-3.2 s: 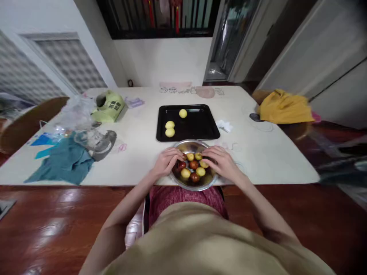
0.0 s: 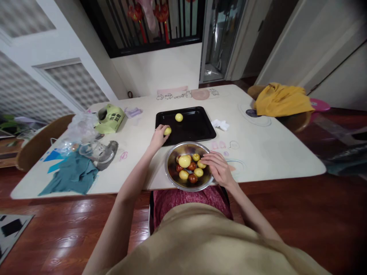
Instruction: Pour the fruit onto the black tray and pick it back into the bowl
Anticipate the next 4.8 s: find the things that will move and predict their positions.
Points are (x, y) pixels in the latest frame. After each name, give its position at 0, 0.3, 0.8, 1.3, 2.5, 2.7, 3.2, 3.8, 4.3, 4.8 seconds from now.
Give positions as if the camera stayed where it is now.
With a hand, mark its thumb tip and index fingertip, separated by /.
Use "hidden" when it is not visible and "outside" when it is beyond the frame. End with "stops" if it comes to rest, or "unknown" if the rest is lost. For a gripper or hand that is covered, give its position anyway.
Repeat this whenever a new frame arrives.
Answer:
yellow lemon: (167, 131) (175, 134) (198, 165) stops
yellow lemon: (179, 118) (179, 118) (179, 118) (179, 118) (178, 118) (179, 119) (187, 139) (188, 171) stops
left hand: (168, 136)/(171, 129) (176, 139)/(176, 130) (199, 170)/(203, 160) (199, 169)/(199, 155) (178, 166)/(185, 158) (177, 166)/(185, 158) (177, 165)/(185, 158) (176, 165)/(185, 157) (177, 166)/(187, 159) (177, 165)/(185, 155)
right hand: (210, 166)/(199, 164) (209, 166)/(199, 164) (209, 166)/(200, 160) (211, 166)/(201, 158) (182, 122)/(175, 118) (182, 122)/(177, 119) (189, 145)/(184, 134) (189, 179)/(181, 165) (191, 176)/(182, 162) (192, 177)/(181, 166)

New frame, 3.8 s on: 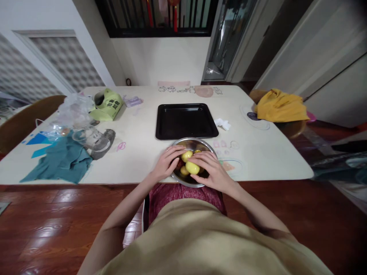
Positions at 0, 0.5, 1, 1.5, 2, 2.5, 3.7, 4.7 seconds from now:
steel bowl: (193, 163) (193, 163) (193, 163) (193, 163) (193, 163) (193, 163) (195, 162) (184, 121)
left hand: (179, 159)/(188, 152) (179, 161)/(190, 155) (180, 160)/(189, 150) (181, 165)/(192, 158) (175, 158)/(185, 151) (173, 156)/(183, 149) (177, 160)/(185, 149) (191, 132)/(186, 112)
right hand: (191, 174)/(185, 160) (192, 172)/(186, 157) (193, 173)/(184, 162) (196, 172)/(188, 160) (220, 153)/(212, 151) (219, 150)/(212, 148) (208, 164)/(206, 163) (193, 117)/(192, 117)

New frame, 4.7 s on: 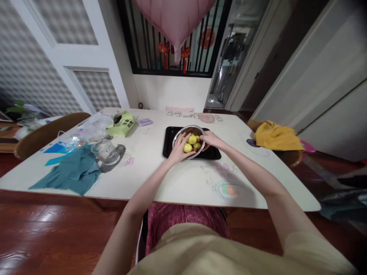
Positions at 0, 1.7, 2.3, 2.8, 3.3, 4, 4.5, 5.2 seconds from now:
steel bowl: (189, 142) (198, 136) (208, 139) (216, 141) (200, 180) stops
yellow jujube with brown patches: hidden hidden hidden hidden (200, 150) (202, 150) (206, 153) (200, 177)
left hand: (195, 153)/(191, 134) (189, 153)/(181, 135) (189, 153)/(182, 136) (188, 149)/(182, 137) (184, 147)/(181, 139) (181, 143)/(180, 139) (180, 143)/(181, 139) (186, 154)/(185, 148)
right hand: (197, 140)/(196, 140) (202, 129)/(204, 131) (214, 131)/(218, 136) (229, 137)/(230, 140) (212, 171)/(208, 170) (201, 150)/(200, 147) (203, 155)/(201, 151) (200, 182)/(196, 177)

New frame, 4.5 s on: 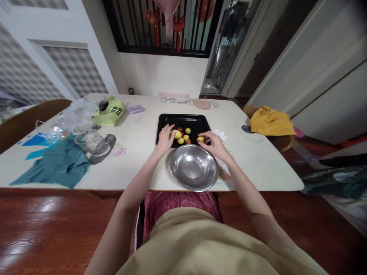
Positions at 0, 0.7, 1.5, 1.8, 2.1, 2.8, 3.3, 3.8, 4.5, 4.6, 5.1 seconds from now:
yellow jujube with brown patches: (201, 140) (195, 164) stops
yellow jujube with red patches: hidden (192, 141) (197, 138) (198, 139) (194, 151) (189, 161) (195, 159) stops
mottled brown jujube: hidden hidden hidden hidden (174, 131) (174, 131) (172, 130) (176, 126) (186, 162) (187, 163) (189, 160)
left hand: (175, 131)/(175, 126) (181, 142)/(180, 136) (178, 141)/(181, 134) (179, 140)/(182, 134) (180, 141)/(182, 135) (176, 138)/(178, 133) (172, 132)/(173, 130) (176, 131)/(177, 125) (181, 168)/(186, 162) (183, 168)/(186, 161) (186, 164)/(189, 158)
right hand: (198, 143)/(196, 138) (195, 169)/(191, 164) (190, 143)/(191, 142) (195, 141)/(196, 138) (192, 154)/(191, 150) (191, 164)/(188, 159) (217, 159)/(211, 160) stops

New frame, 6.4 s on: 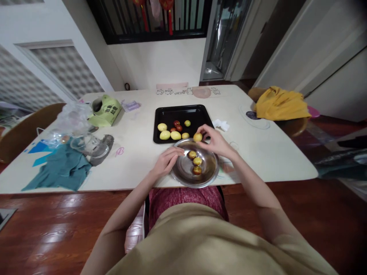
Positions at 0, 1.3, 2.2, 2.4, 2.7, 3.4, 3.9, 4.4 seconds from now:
yellow jujube: (198, 137) (185, 157) stops
yellow jujube: (185, 136) (185, 135) (192, 142) (188, 165) (187, 168) stops
yellow-green jujube: (188, 123) (188, 123) (188, 123) (188, 123) (188, 123) (188, 124) (195, 136) (193, 160)
right hand: (196, 142)/(195, 135) (184, 135)/(179, 133) (191, 147)/(189, 141) (189, 168)/(185, 164) (188, 172)/(184, 169) (187, 126)/(183, 123) (193, 141)/(191, 136) (192, 164)/(187, 161)

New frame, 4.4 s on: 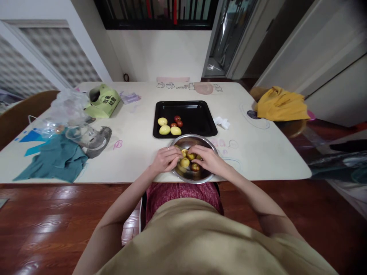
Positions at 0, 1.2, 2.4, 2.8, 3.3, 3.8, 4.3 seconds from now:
yellow-green jujube: (193, 157) (201, 159) stops
red and yellow jujube: (177, 118) (176, 118) (201, 151) stops
dark red jujube: (179, 124) (179, 124) (179, 124) (179, 124) (178, 122) (191, 141) (187, 166)
left hand: (178, 158)/(184, 160) (172, 120)/(180, 119) (199, 154)/(202, 151) (194, 139)/(197, 137) (179, 125)/(181, 122) (192, 147)/(195, 141) (186, 173)/(191, 166)
right hand: (192, 160)/(187, 157) (210, 163)/(202, 159) stops

